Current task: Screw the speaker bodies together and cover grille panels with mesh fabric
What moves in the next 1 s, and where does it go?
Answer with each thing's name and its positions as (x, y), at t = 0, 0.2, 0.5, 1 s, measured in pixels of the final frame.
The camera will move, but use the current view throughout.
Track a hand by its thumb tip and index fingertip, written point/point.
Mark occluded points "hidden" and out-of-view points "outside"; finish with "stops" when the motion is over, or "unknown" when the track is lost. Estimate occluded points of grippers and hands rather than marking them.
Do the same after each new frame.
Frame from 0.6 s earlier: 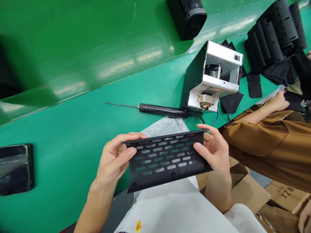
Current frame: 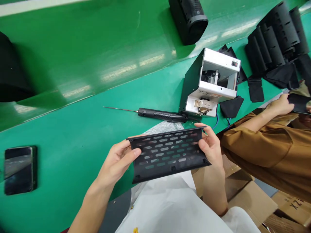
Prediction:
black mesh-covered grille panel: (169, 154) (185, 134) (261, 76) (274, 87)
left hand: (141, 149)/(146, 141) (158, 129)/(153, 134) (259, 69)/(229, 72) (268, 86)/(258, 82)

